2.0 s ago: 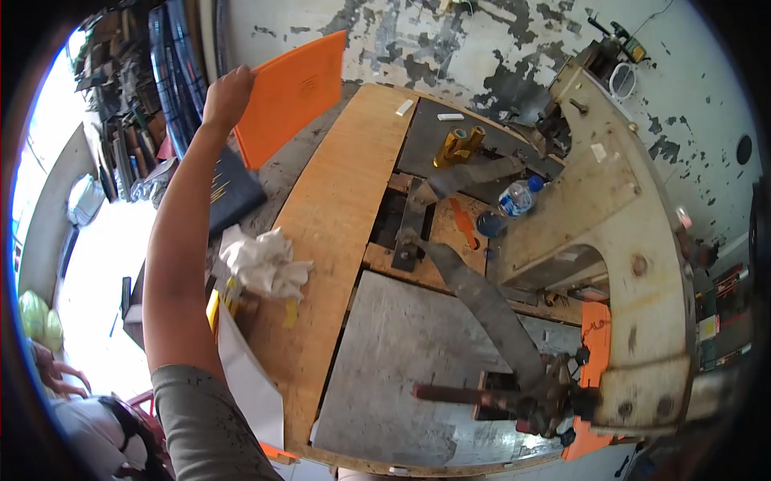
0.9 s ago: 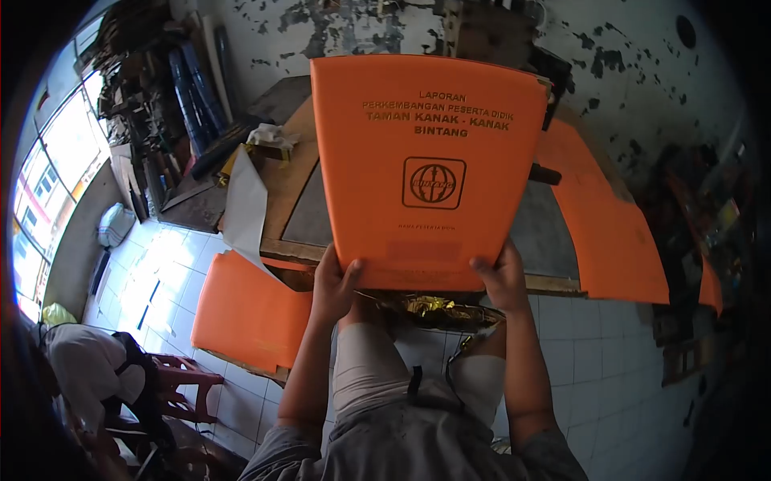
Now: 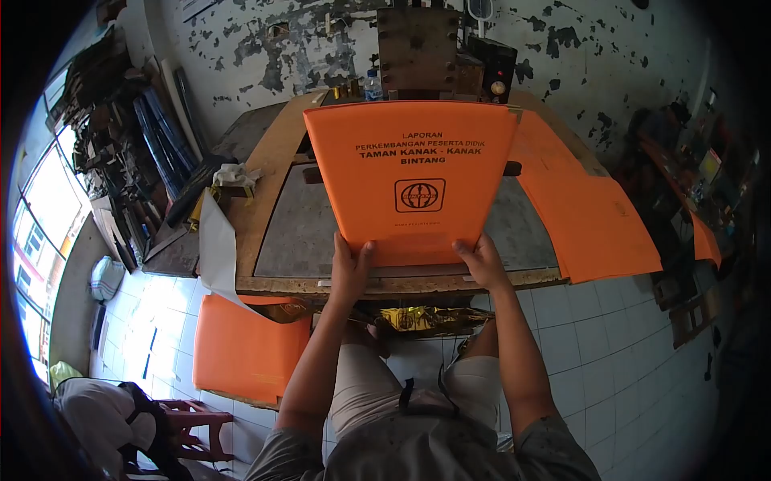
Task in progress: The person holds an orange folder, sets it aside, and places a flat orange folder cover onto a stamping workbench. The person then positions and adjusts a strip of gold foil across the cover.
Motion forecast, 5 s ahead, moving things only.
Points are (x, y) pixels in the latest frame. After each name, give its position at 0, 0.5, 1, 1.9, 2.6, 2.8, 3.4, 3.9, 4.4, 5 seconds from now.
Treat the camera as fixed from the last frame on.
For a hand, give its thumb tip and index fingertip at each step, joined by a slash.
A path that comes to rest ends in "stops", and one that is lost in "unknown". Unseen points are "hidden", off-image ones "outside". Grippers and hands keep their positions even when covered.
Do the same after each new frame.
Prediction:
orange folder with gold lettering: (414, 188) (411, 205) (404, 231) (404, 231) (404, 229) (404, 230) (395, 184) (406, 136) stops
left hand: (371, 239)/(354, 229) (357, 265)/(352, 255) (353, 281)/(353, 271) (348, 278)/(351, 270) (349, 278)/(352, 270) (349, 277)/(352, 271) (336, 236)/(340, 228) (333, 194)/(343, 185) stops
right hand: (455, 241)/(452, 230) (471, 264)/(469, 239) (458, 282)/(458, 262) (457, 281)/(456, 262) (456, 282)/(456, 259) (454, 283)/(454, 259) (455, 241)/(451, 217) (470, 202)/(465, 175) (472, 203)/(466, 177) (472, 205)/(464, 182)

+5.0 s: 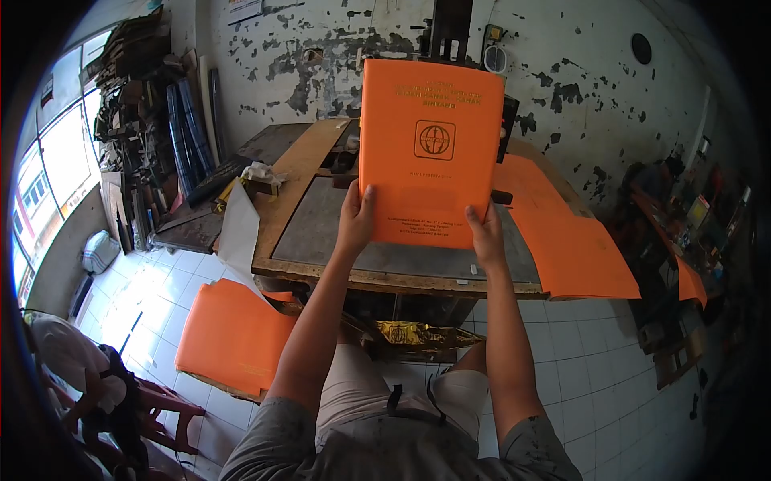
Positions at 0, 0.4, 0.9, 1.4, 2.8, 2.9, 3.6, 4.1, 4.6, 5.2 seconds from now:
orange folder with gold lettering: (430, 154) (428, 155) (428, 156) (427, 158) (432, 167) (431, 168) (429, 171) stops
left hand: (371, 185)/(378, 183) (369, 184)/(376, 184) (368, 184)/(376, 185) (366, 185)/(376, 188) (398, 236)/(368, 185) stops
right hand: (471, 205)/(466, 192) (471, 205)/(467, 192) (472, 205)/(466, 193) (472, 206)/(467, 195) (470, 224)/(470, 203) (471, 225)/(469, 204) (468, 225)/(466, 207) stops

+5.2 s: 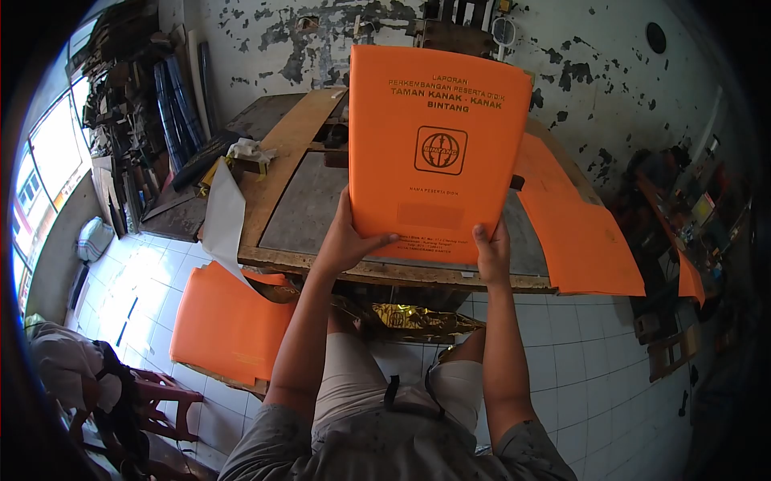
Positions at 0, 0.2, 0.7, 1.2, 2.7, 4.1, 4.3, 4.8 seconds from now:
orange folder with gold lettering: (435, 159) (435, 159) (436, 160) (437, 161) (422, 196) (422, 196) (429, 194) (420, 185)
left hand: (398, 235)/(366, 179) (397, 236)/(366, 179) (398, 236)/(367, 182) (398, 236)/(368, 182) (396, 209)/(342, 154) (390, 211)/(341, 158) (381, 217)/(345, 171) (363, 235)/(363, 224)

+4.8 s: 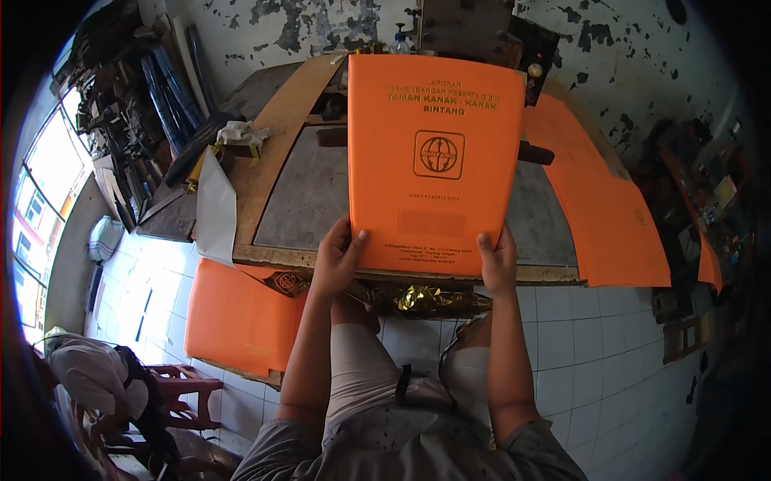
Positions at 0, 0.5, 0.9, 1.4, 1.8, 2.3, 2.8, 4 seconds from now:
orange folder with gold lettering: (432, 167) (430, 170) (430, 171) (430, 171) (431, 172) (431, 172) (453, 77) outside
left hand: (365, 231)/(365, 216) (364, 234)/(365, 218) (365, 236)/(364, 219) (364, 238)/(364, 221) (363, 238)/(363, 220) (362, 239)/(362, 220) (354, 172)/(352, 144) (369, 53)/(365, 34)
right hand: (483, 232)/(478, 211) (483, 234)/(477, 213) (484, 235)/(476, 215) (484, 237)/(478, 215) (483, 237)/(477, 215) (484, 238)/(478, 216) (538, 171)/(521, 144) (580, 71)/(555, 46)

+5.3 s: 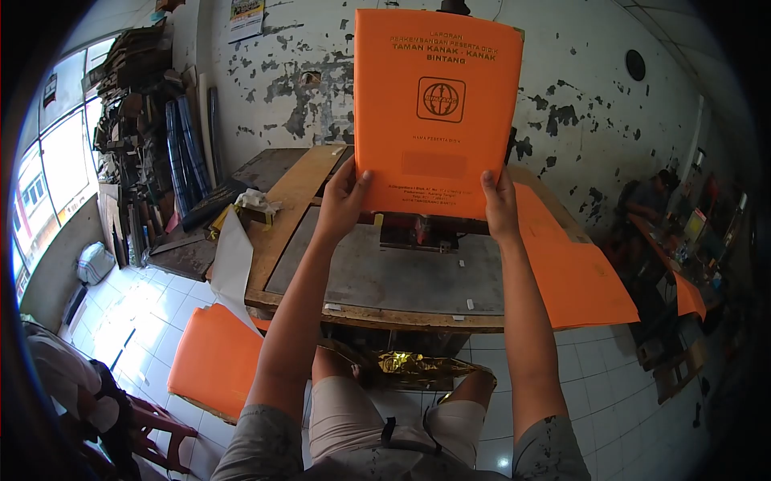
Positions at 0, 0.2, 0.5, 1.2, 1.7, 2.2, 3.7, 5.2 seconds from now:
orange folder with gold lettering: (435, 115) (435, 118) (434, 121) (432, 127) (430, 129) (403, 145) (301, 181) (301, 181)
gold foil strip: (406, 364) (406, 364) (406, 364) (406, 364) (406, 364) (406, 364) hidden (339, 360)
left hand: (370, 169)/(370, 156) (370, 172)/(369, 157) (370, 176)/(369, 160) (365, 183)/(365, 166) (363, 184)/(359, 168) (345, 210)/(341, 194) (281, 166)/(275, 158) (268, 361)/(268, 357)
right hand: (488, 170)/(479, 153) (486, 172)/(477, 155) (485, 176)/(476, 158) (480, 182)/(472, 164) (478, 182)/(467, 167) (456, 190)/(445, 174) (409, 327)/(422, 310) (499, 430)/(502, 418)

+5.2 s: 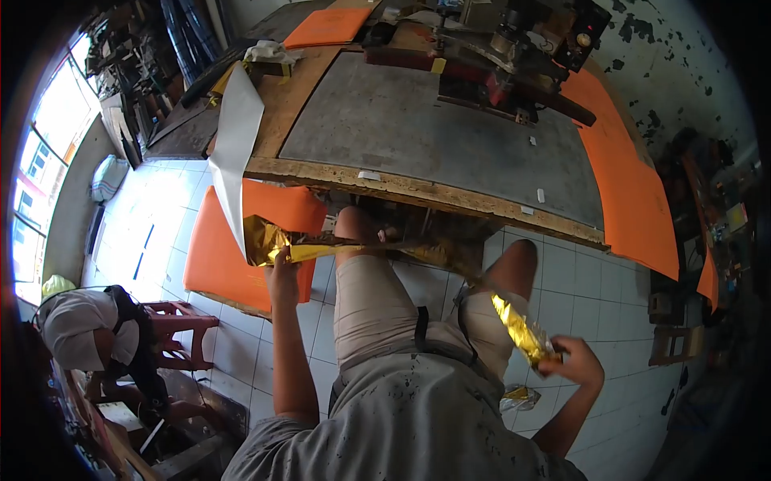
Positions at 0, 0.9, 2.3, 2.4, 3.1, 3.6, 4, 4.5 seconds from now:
gold foil strip: (373, 249) (413, 274) stops
flat orange folder cover: (241, 259) (245, 250) (369, 238) (459, 223) (435, 211) (432, 147) (434, 156) (426, 146)
left hand: (284, 248)/(284, 242) (294, 278)/(287, 273) (261, 291)/(229, 279) (252, 272)/(226, 256) (278, 194)/(288, 183) (312, 100)/(307, 89) (305, 117)/(301, 98) (417, 194)/(420, 165)
right hand: (542, 364)/(547, 349) (542, 401)/(547, 366) (464, 131)/(430, 136) (541, 154)/(516, 144) (548, 231)/(550, 205) (536, 159)/(536, 151) (533, 186)/(536, 177) (461, 155)/(489, 135)

